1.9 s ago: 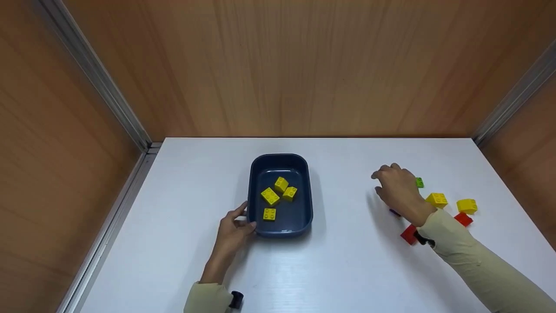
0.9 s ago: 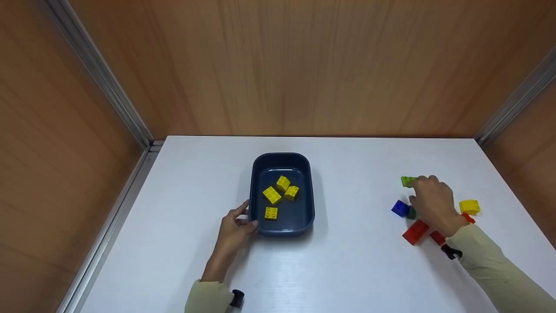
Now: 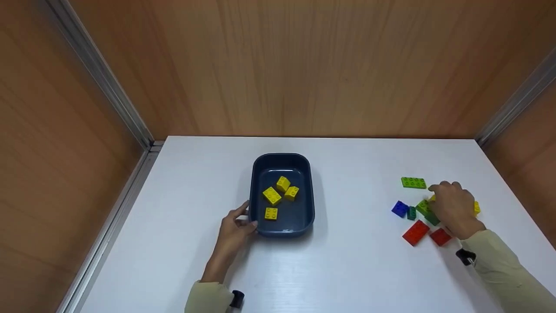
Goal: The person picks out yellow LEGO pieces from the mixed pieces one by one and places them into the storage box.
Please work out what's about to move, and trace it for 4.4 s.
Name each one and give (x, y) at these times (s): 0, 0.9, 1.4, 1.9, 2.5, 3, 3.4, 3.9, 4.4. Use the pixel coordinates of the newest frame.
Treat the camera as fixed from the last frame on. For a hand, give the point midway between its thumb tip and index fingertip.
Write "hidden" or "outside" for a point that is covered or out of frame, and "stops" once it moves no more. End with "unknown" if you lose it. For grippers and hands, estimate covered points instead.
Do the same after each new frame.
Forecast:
square yellow LEGO brick: (433, 199) (435, 200) (434, 197) (420, 185) (386, 180) (362, 176) (344, 173) (329, 169) (310, 171)
right hand: (427, 197) (436, 201) (432, 198) (417, 184) (385, 178) (360, 174) (342, 171) (327, 167) (308, 168)

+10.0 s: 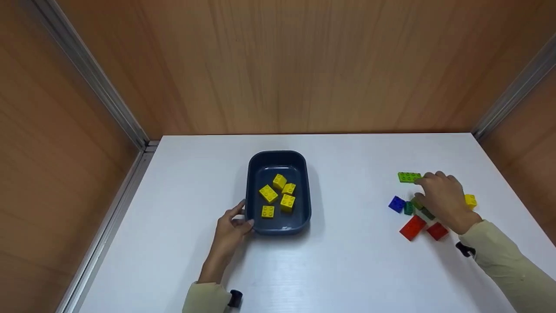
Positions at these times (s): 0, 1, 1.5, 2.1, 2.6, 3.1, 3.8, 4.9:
rounded yellow LEGO brick: (470, 201) (470, 201) (466, 201) (465, 200) (455, 191) (429, 184) (394, 184) (345, 184)
right hand: (410, 189) (460, 195) (466, 201) (464, 203) (453, 192) (425, 184) (391, 183) (343, 181)

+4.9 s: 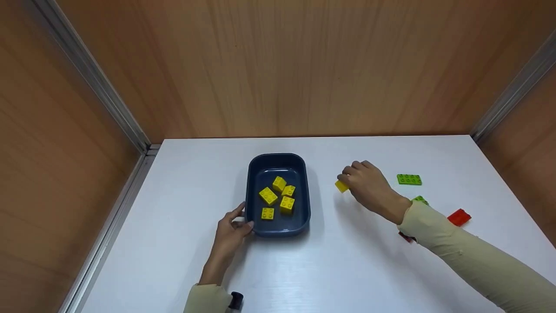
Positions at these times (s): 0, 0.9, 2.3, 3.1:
rounded yellow LEGO brick: (342, 185) (311, 188) (281, 214) (278, 217)
right hand: (342, 182) (308, 185) (274, 209) (273, 212)

